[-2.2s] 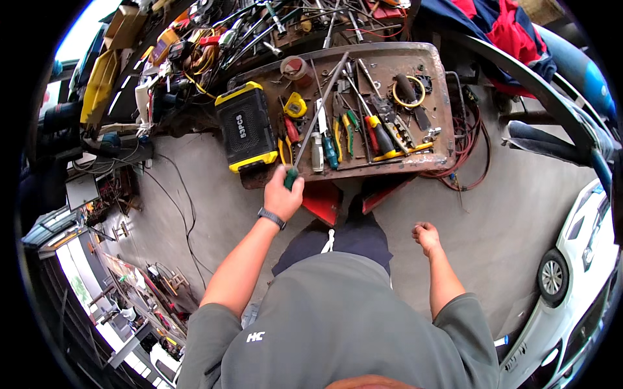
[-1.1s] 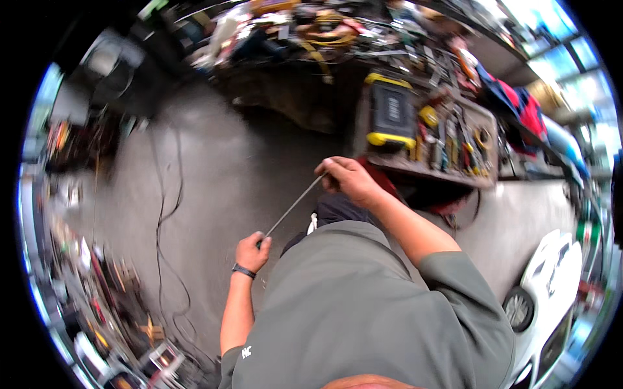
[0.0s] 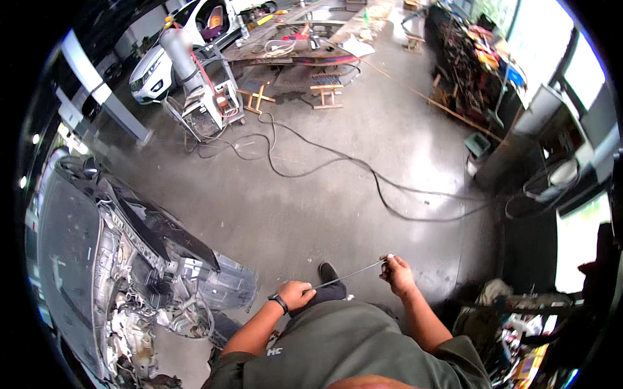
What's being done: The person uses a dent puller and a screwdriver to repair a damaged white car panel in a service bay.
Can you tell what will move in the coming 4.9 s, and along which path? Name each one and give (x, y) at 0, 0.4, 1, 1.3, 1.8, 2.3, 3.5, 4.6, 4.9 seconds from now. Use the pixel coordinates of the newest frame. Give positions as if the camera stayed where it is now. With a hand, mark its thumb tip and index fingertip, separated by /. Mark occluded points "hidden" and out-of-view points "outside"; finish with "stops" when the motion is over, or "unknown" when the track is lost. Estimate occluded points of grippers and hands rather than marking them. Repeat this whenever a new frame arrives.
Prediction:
long green-handled screwdriver: (341, 278) (289, 213) (199, 165) (181, 147) (143, 115) (129, 116) (133, 95) (135, 74) (130, 77)
left hand: (314, 292)/(307, 291) (263, 229)/(260, 231) (191, 192)/(189, 195) (169, 166)/(167, 168) (137, 134)/(137, 135) (125, 133)/(126, 134) (129, 108)/(130, 107) (130, 81)/(130, 80) (126, 82)/(127, 83)
right hand: (389, 255)/(381, 259) (331, 188)/(328, 194) (211, 135)/(215, 139) (196, 124)/(199, 128) (148, 96)/(148, 97) (131, 100)/(131, 101) (134, 85)/(134, 85) (142, 64)/(142, 65) (136, 68)/(135, 69)

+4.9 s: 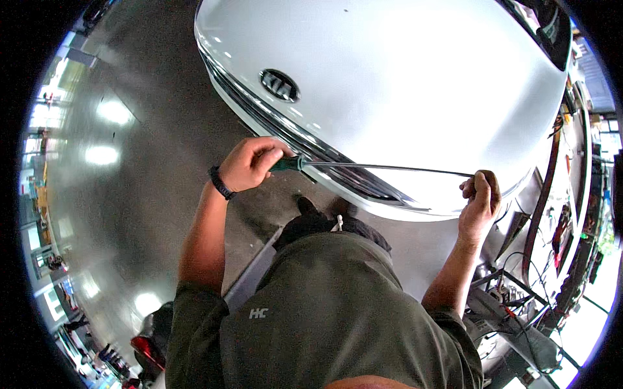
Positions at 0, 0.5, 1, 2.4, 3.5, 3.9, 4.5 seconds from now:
long green-handled screwdriver: (370, 166) (210, 134) (149, 93) outside outside outside outside
left hand: (280, 153)/(285, 156) (191, 183)/(191, 179) (139, 135)/(138, 138) outside outside outside outside
right hand: (482, 177)/(473, 184) (235, 84)/(239, 88) (158, 56)/(161, 56) outside outside outside outside

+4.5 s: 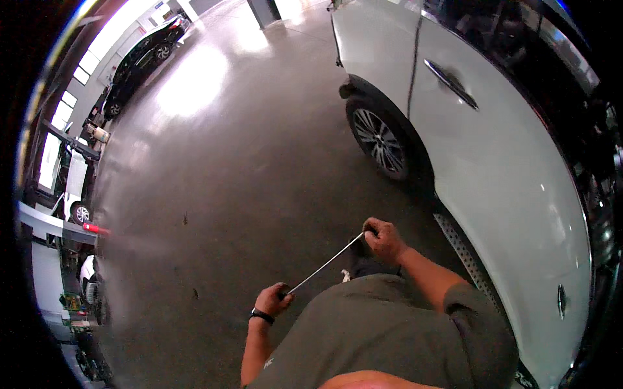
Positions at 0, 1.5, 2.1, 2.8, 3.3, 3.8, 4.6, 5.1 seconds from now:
long green-handled screwdriver: (321, 267) (268, 33) (306, 9) outside outside (430, 10) (489, 22) (517, 44)
left hand: (292, 296)/(286, 288) (255, 50)/(256, 53) (292, 17)/(292, 19) outside outside (420, 4)/(420, 4) (487, 21)/(490, 22) (531, 48)/(531, 51)
right hand: (368, 236)/(367, 234) (281, 18)/(281, 18) outside/(321, 0) (373, 10)/(373, 15) (387, 22)/(386, 24) (437, 4)/(437, 6) (490, 22)/(489, 23) (503, 41)/(503, 41)

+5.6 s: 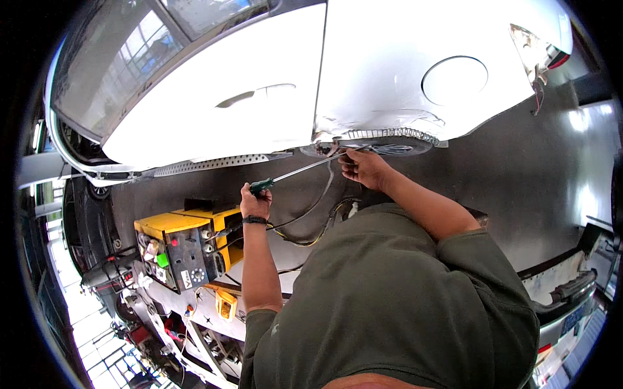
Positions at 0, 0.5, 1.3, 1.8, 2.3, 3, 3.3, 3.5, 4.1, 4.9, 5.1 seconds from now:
long green-handled screwdriver: (306, 168) (284, 155) (294, 148) (294, 148) (297, 150) (325, 175) (385, 207) (409, 212) (360, 186) (328, 174) (312, 167)
white rear car door: (214, 92) (214, 92) (214, 92) (214, 92) (214, 92) (213, 82) (208, 82) (197, 82) (156, 257) (145, 171) (145, 171)
left hand: (246, 183)/(255, 186) (235, 166)/(242, 168) (259, 150)/(267, 155) (260, 155)/(264, 155) (261, 165)/(265, 159) (250, 101)/(246, 86) (262, 87)/(255, 84) (249, 87)/(248, 85) (193, 286)/(191, 281) (266, 218)/(267, 217) (268, 182)/(274, 183)
right hand: (348, 149)/(342, 153) (318, 140)/(314, 145) (323, 141)/(318, 142) (316, 141)/(314, 143) (298, 144)/(299, 146) (309, 179)/(304, 178) (375, 201)/(369, 199) (403, 209)/(398, 207) (354, 187)/(344, 191) (326, 174)/(322, 174) (302, 169)/(300, 170)

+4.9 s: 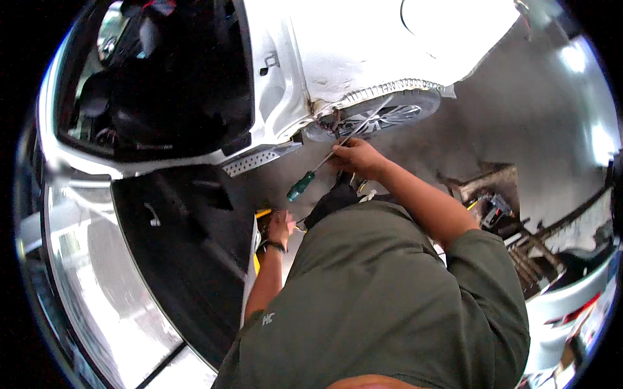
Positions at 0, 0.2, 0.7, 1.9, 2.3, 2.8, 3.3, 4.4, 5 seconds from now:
long green-handled screwdriver: (339, 147) (321, 145) (301, 140) (297, 129) stops
left hand: (286, 212)/(287, 212) (278, 171)/(286, 172) (261, 171)/(266, 169) (276, 145)/(278, 137) stops
right hand: (336, 147)/(332, 148) (310, 148)/(308, 150) (288, 142)/(286, 147) (302, 129)/(298, 132) (304, 126)/(300, 131) (310, 121)/(305, 127) stops

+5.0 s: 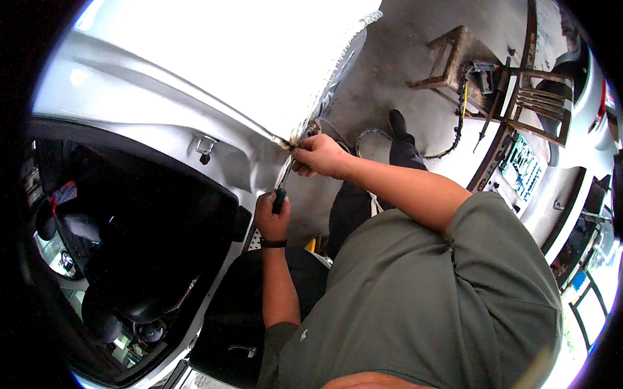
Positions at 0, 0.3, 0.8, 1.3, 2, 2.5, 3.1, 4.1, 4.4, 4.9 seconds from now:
metal slide-hammer dent puller: (494, 101) (494, 101) (494, 101) (494, 101) (494, 101) (496, 92) (528, 93) (543, 104) (480, 173) (417, 194)
left hand: (285, 198)/(277, 196) (285, 201)/(278, 194) (285, 199)/(276, 194) (281, 200)/(274, 194) (262, 209)/(249, 203) (349, 159)/(334, 158) (355, 197)/(347, 197) (381, 241)/(379, 243) (379, 213)/(359, 197) (377, 216)/(366, 209)
right hand: (294, 152)/(298, 165) (295, 153)/(298, 164) (293, 153)/(297, 163) (311, 158)/(316, 163) (460, 161)/(457, 163) (467, 127)/(472, 132) (524, 107)/(520, 105) (560, 109)/(559, 118) (500, 185)/(501, 190) (454, 207)/(462, 218)

